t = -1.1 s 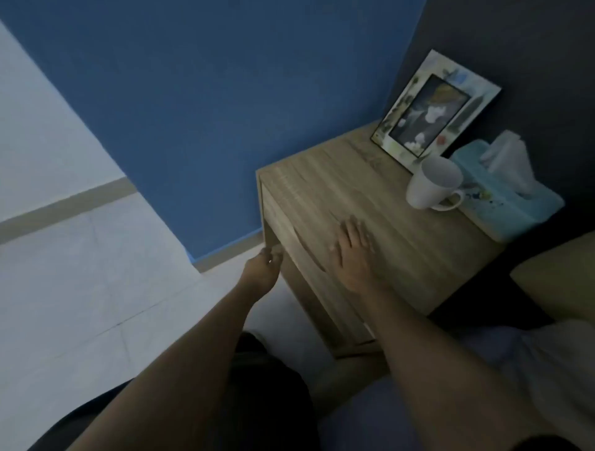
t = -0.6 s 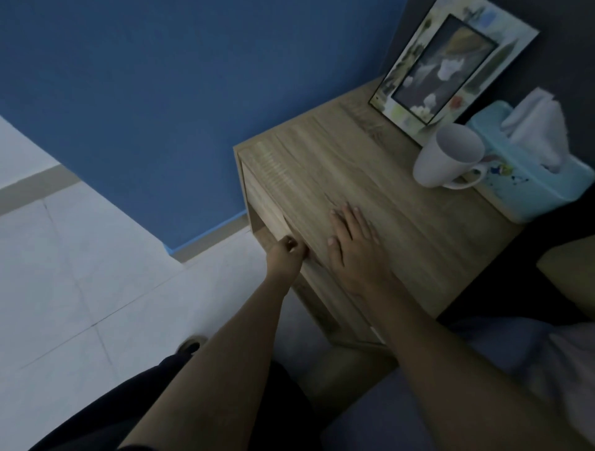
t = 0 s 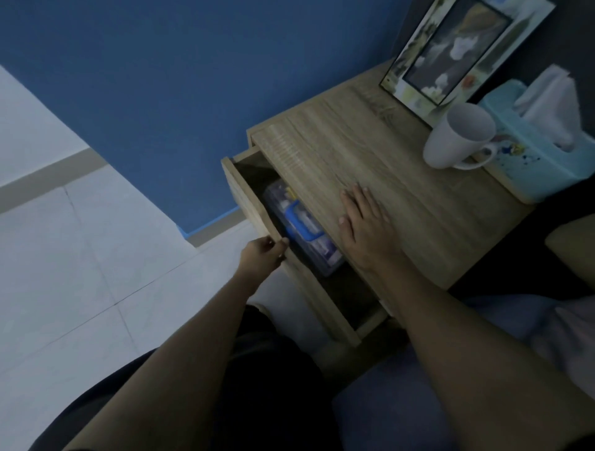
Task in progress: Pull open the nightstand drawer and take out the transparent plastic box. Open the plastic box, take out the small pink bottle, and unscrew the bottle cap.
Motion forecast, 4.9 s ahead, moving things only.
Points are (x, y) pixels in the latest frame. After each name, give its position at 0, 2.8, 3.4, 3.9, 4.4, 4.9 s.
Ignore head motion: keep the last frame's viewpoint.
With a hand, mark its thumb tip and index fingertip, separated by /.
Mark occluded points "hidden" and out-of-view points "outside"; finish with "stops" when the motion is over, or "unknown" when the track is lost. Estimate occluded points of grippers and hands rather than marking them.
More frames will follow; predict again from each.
wooden drawer: (299, 256) (289, 268) stops
clear plastic box with blue handle: (305, 226) (254, 190) (353, 132) (346, 136) stops
left hand: (284, 240)/(284, 246) (219, 115)/(189, 130) (300, 120)/(298, 117) (299, 130)/(297, 127) (335, 158)/(327, 176) (336, 173)/(337, 173)
right hand: (345, 216)/(348, 192) (262, 207)/(343, 197) (397, 129)/(424, 115) (380, 137)/(403, 119) (376, 139)/(392, 107) (379, 141)/(388, 112)

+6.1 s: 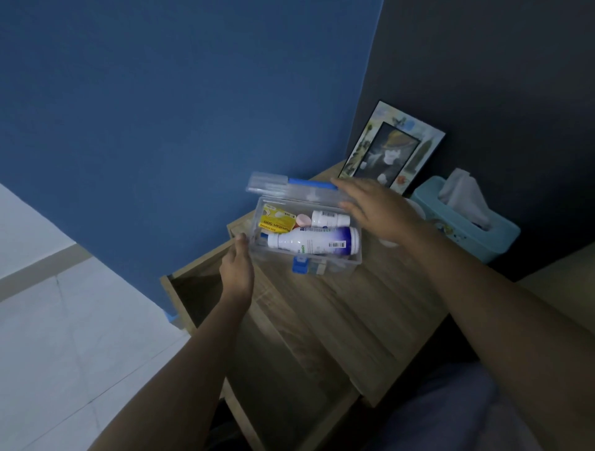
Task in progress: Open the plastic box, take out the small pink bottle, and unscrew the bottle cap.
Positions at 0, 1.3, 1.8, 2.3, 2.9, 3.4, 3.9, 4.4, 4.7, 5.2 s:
clear plastic box with blue handle: (306, 232) (304, 227) (305, 230) (305, 229) (322, 230) stops
pink bottle cap: (303, 220) (303, 220) (304, 221) (295, 218) (315, 230) (397, 287) (422, 293) (414, 283) (410, 286) (408, 294)
small clear pill bottle: hidden hidden hidden hidden (311, 235) (381, 283) (400, 288) (397, 280) stops
left hand: (240, 233)/(249, 237) (246, 231)/(240, 224) (294, 222)/(297, 220) (293, 219)/(288, 218) (307, 242)/(309, 228) (373, 293)/(378, 278) (414, 296)/(425, 279) (399, 282)/(410, 270) (406, 278)/(403, 277) (412, 278)/(403, 273)
right hand: (341, 200)/(334, 175) (325, 228)/(337, 203) (326, 229)/(338, 205) (327, 227)/(338, 209) (328, 261)/(335, 226) (381, 297)/(388, 261) (395, 297)/(409, 266) (393, 289)/(407, 258) (389, 289)/(405, 257) (388, 292)/(403, 260)

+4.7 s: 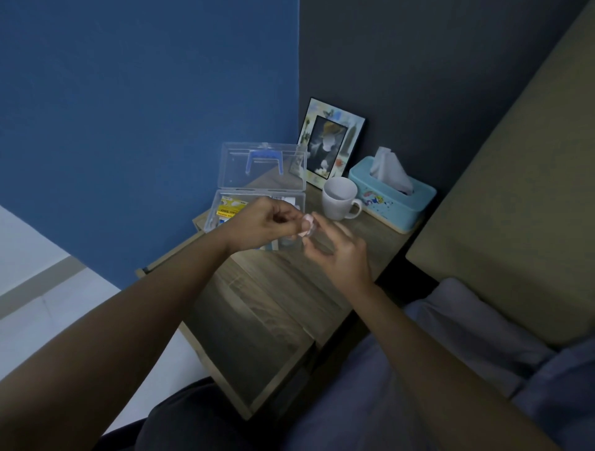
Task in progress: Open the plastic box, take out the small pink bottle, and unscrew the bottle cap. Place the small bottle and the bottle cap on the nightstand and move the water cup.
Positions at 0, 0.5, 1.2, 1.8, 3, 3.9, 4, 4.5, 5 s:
pink bottle cap: (306, 225) (303, 230) (302, 227) (304, 224) (288, 249) (300, 274) stops
small clear pill bottle: (308, 229) (307, 231) (307, 227) (307, 222) (320, 257) (318, 276) stops
left hand: (310, 224)/(312, 226) (309, 220)/(311, 222) (308, 223)/(308, 217) (310, 218)/(307, 220) (288, 258)/(290, 252) (301, 279)/(296, 260) (301, 279)/(296, 259) (284, 277)/(281, 252) (286, 282)/(282, 259)
right hand: (306, 238)/(314, 212) (305, 240)/(314, 214) (304, 238)/(313, 212) (305, 237)/(316, 212) (312, 272)/(320, 251) (314, 285)/(318, 269) (314, 285)/(319, 269) (331, 261)/(338, 250) (352, 202)/(356, 204)

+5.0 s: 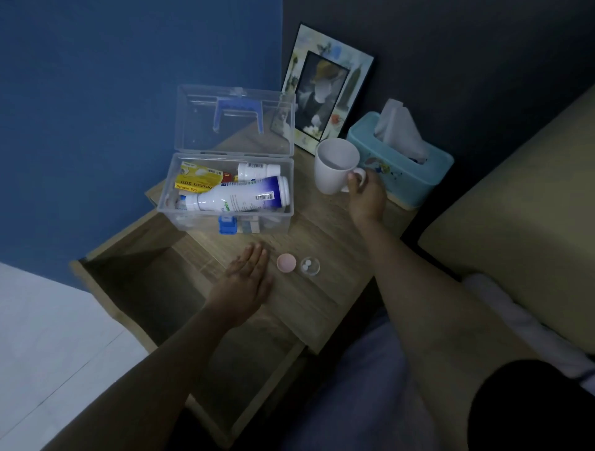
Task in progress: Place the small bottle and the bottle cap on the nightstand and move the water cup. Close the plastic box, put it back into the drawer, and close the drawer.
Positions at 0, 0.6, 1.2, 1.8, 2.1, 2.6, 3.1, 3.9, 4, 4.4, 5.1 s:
white mug: (337, 166) (337, 181) (337, 222) stops
left hand: (270, 275)/(264, 244) (273, 279)/(264, 245) (273, 278)/(264, 244) (268, 264)/(260, 229) (199, 184)/(178, 160) (184, 177)/(163, 167) (143, 160)/(175, 171) (167, 170)/(189, 176) (170, 174)/(190, 177) (155, 169)/(173, 182) (226, 231)/(229, 225)
right hand: (352, 173)/(357, 174) (361, 193)/(358, 193) (360, 237)/(357, 235) (363, 229)/(382, 216) (323, 128)/(326, 124) (280, 117)/(299, 122) (299, 66)/(300, 88) (272, 190)/(272, 162) (270, 194)/(271, 163) (256, 193)/(261, 160) (255, 195)/(260, 162)

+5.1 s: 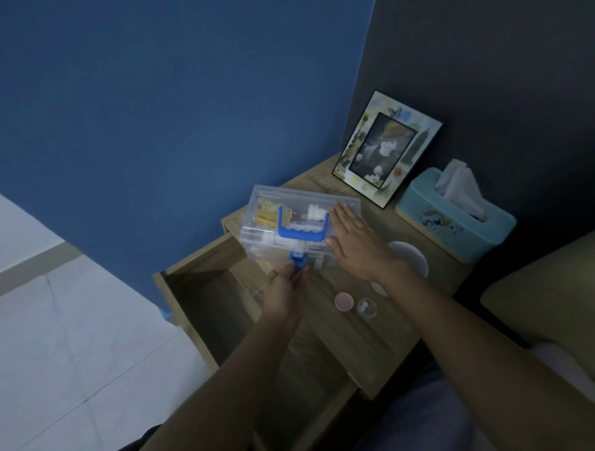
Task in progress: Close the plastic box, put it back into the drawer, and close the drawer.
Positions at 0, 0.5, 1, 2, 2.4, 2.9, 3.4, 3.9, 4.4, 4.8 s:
clear plastic box with blue handle: (299, 227) (300, 227) (300, 227) (300, 227) (301, 226) (279, 219) (227, 291) (240, 310) stops
left hand: (296, 265)/(297, 259) (296, 256)/(300, 253) (299, 254)/(303, 250) (219, 237)/(217, 239) (262, 210)/(246, 207) (230, 197)/(226, 193) (186, 246)/(187, 243) (210, 272)/(208, 268) (213, 281)/(214, 274) (224, 290)/(223, 264)
right hand: (327, 236)/(333, 206) (328, 235)/(332, 205) (328, 237)/(332, 208) (326, 223)/(335, 202) (324, 215)/(362, 198) (295, 216)/(353, 203) (231, 310)/(293, 296) (237, 331)/(301, 324) (243, 334)/(296, 328) (240, 331)/(269, 304)

